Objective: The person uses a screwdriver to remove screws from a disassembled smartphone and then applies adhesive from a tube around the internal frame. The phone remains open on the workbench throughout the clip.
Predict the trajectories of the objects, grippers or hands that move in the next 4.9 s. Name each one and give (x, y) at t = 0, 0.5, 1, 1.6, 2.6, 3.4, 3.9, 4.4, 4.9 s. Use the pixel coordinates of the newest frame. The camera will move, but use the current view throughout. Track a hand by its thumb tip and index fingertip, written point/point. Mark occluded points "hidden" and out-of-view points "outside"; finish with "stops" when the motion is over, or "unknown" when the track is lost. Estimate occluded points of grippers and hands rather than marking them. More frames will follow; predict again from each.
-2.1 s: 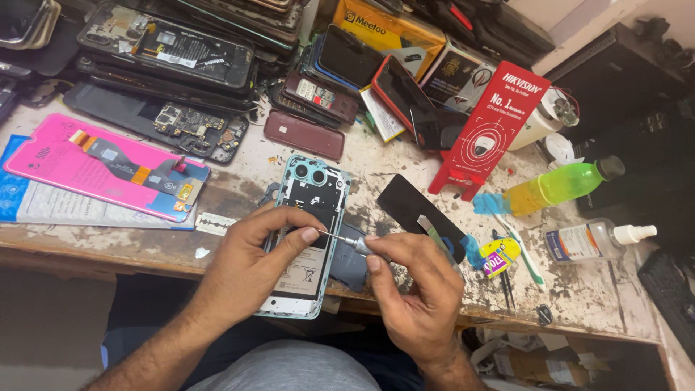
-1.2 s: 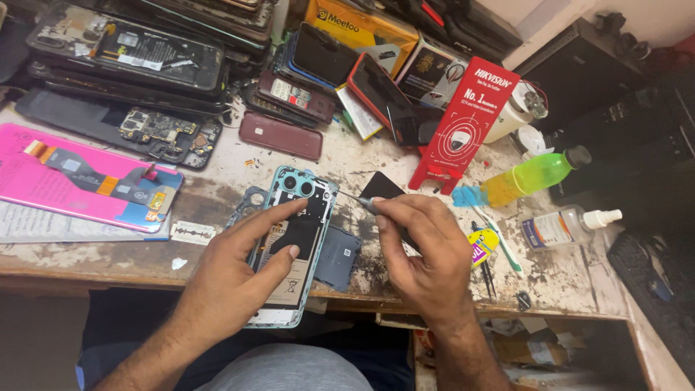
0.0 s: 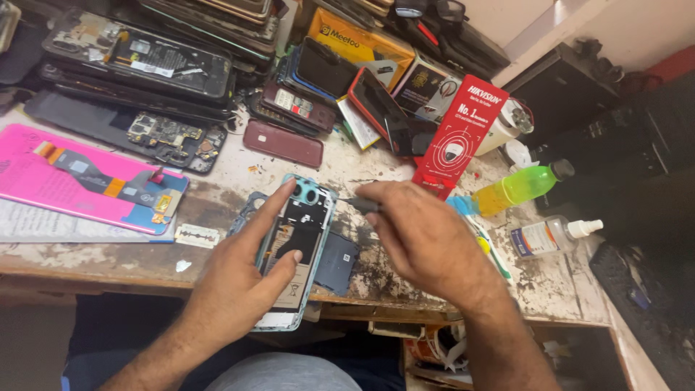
opened light-blue smartphone: (291, 254) (283, 251) (280, 246) (260, 235) (282, 245) (285, 237) (266, 203) stops
small silver precision screwdriver: (367, 205) (366, 199) (355, 190) (372, 277) (356, 249) (347, 249) (352, 273) (333, 279) (327, 284)
left hand: (297, 258)/(290, 181) (288, 253)/(266, 169) (283, 252)/(254, 166) (262, 238)/(212, 157) (297, 244)/(301, 230) (293, 237)/(298, 226) (271, 239)/(263, 167) (271, 239)/(261, 166) (271, 237)/(259, 164)
right hand: (363, 214)/(366, 193) (361, 202)/(381, 198) (354, 197)/(374, 189) (370, 278)/(374, 267) (350, 261)/(360, 250) (344, 259)/(354, 251) (351, 288)/(352, 275) (329, 294)/(327, 278) (333, 297)/(334, 277)

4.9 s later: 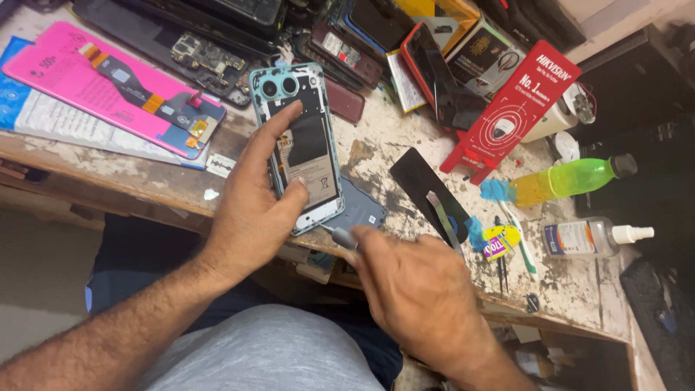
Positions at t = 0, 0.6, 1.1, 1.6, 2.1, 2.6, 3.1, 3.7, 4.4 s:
opened light-blue smartphone: (299, 147) (295, 146) (291, 147) (289, 146) (266, 134) (264, 135) (272, 141) (302, 163) (302, 164)
small silver precision screwdriver: (347, 239) (347, 235) (343, 235) (343, 235) (409, 235) (394, 233) (396, 228) (372, 179) (366, 185)
left hand: (297, 185)/(296, 106) (295, 184)/(290, 103) (292, 186)/(285, 105) (291, 185)/(282, 101) (275, 178)/(245, 96) (275, 170)/(253, 101) (286, 167)/(282, 122) (313, 176)/(319, 162) (307, 169)/(313, 166)
right hand: (351, 253)/(356, 233) (345, 250)/(357, 230) (341, 249)/(353, 224) (333, 247)/(340, 224) (402, 233)/(405, 223) (384, 235)/(391, 223) (389, 231)/(394, 221) (369, 185)/(376, 169) (360, 192)/(370, 177)

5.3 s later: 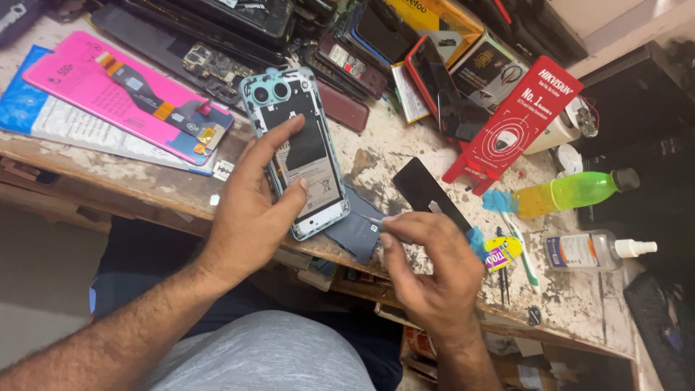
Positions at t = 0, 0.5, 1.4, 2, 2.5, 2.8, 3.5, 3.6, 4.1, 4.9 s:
opened light-blue smartphone: (296, 153) (296, 155) (294, 154) (290, 154) (286, 147) (270, 142) (265, 167) (278, 170) (301, 175) (300, 178)
small silver precision screwdriver: (393, 226) (365, 227) (364, 228) (361, 228) (355, 223) (403, 212) (402, 216) (412, 212) (375, 193) (368, 199)
left hand: (305, 183)/(303, 121) (305, 185)/(305, 124) (299, 189)/(303, 126) (297, 187)/(296, 124) (292, 183)/(290, 119) (277, 177)/(256, 106) (278, 178)/(276, 137) (293, 176)/(295, 148) (319, 182)/(323, 166) (313, 182)/(319, 176)
right hand: (385, 234)/(391, 223) (360, 239)/(362, 225) (362, 239)/(377, 226) (357, 243)/(372, 224) (353, 235)/(371, 221) (397, 221)/(403, 205) (399, 216)/(403, 206) (410, 216)/(416, 205) (379, 201)/(387, 188) (370, 207)/(376, 194)

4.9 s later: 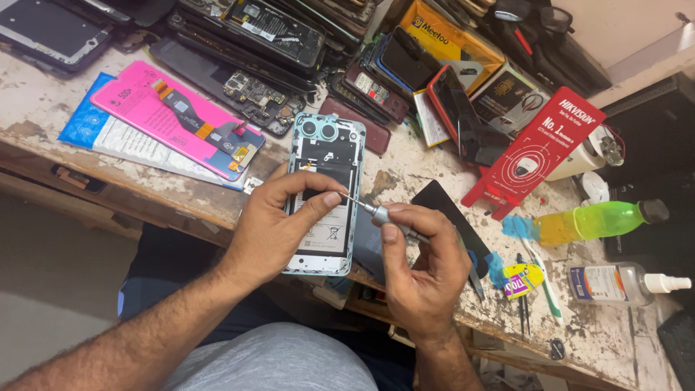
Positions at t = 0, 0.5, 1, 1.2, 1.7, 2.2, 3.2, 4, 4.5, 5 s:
opened light-blue smartphone: (323, 195) (324, 199) (325, 201) (326, 202) (334, 208) (335, 209) (329, 205) (301, 185) (285, 179) (319, 198)
small silver precision screwdriver: (388, 218) (385, 222) (387, 224) (387, 226) (391, 199) (383, 199) (374, 178) (405, 188) (397, 235) (401, 219)
left hand: (336, 199)/(341, 194) (336, 205)/(342, 199) (336, 208)/(342, 202) (337, 209)/(344, 202) (337, 214)/(333, 139) (339, 216)/(334, 141) (332, 212)/(313, 128) (307, 190)/(262, 108) (290, 182)/(256, 117) (335, 197)/(340, 187)
right hand: (389, 226)/(395, 213) (386, 232)/(392, 221) (387, 234)/(394, 223) (388, 236)/(395, 226) (393, 213)/(398, 201) (381, 208)/(387, 187) (365, 181)/(395, 180) (396, 193)/(403, 181) (392, 236)/(401, 225) (397, 226)/(410, 213)

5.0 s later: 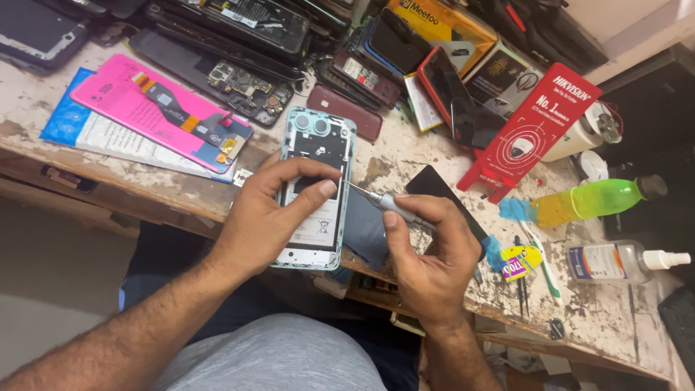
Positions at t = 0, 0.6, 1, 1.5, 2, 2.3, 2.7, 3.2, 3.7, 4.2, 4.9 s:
opened light-blue smartphone: (312, 189) (281, 225) (249, 250) (309, 134) (312, 134) (313, 135) (313, 134) (310, 135) (307, 134) (307, 134) (294, 128)
small silver precision screwdriver: (395, 206) (348, 244) (316, 266) (416, 224) (386, 220) (381, 217) (375, 212) (374, 212) (371, 210) (370, 210) (383, 230)
left hand: (327, 188)/(333, 177) (285, 222)/(290, 218) (253, 247)/(260, 241) (314, 164)/(320, 113) (317, 164)/(332, 120) (316, 164)/(330, 116) (317, 163)/(330, 112) (314, 163)/(325, 111) (311, 164)/(321, 110) (310, 163)/(321, 109) (302, 161)/(304, 106)
right hand: (391, 214)/(403, 200) (346, 255)/(359, 240) (312, 278)/(325, 267) (412, 232)/(424, 220) (384, 228)/(388, 215) (377, 225)/(378, 213) (377, 223)/(385, 204) (376, 219)/(383, 203) (374, 218)/(389, 209) (369, 219)/(376, 199) (383, 234)/(389, 222)

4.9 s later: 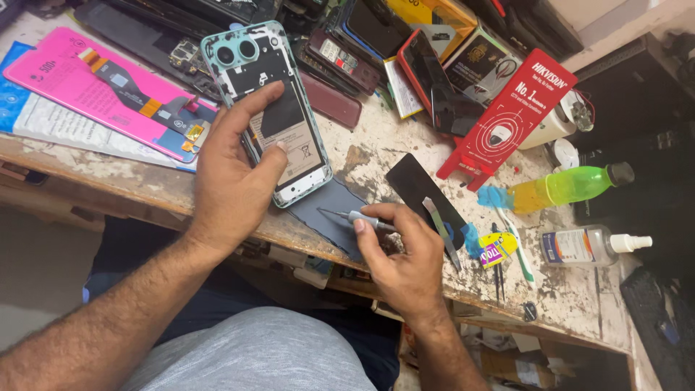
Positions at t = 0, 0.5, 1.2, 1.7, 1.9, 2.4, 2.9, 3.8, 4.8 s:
opened light-blue smartphone: (268, 114) (300, 180) (311, 194) (311, 197) (312, 198) (311, 200) (312, 209) (320, 213) (331, 222)
small silver precision screwdriver: (363, 219) (387, 214) (371, 221) (373, 225) (375, 227) (375, 228) (367, 230) (376, 234) (385, 241)
left hand: (278, 149)/(278, 90) (307, 186)/(319, 174) (316, 197)/(324, 190) (317, 202)/(323, 195) (316, 204)/(321, 198) (309, 200)/(318, 193) (309, 208)/(318, 205) (315, 208)/(330, 202) (326, 211)/(342, 206)
right hand: (363, 224)/(369, 212) (383, 223)/(400, 208) (366, 233)/(383, 220) (370, 234)/(384, 220) (372, 237)/(386, 221) (371, 238)/(390, 225) (364, 241)/(379, 227) (373, 245)/(388, 230) (381, 250)/(398, 237)

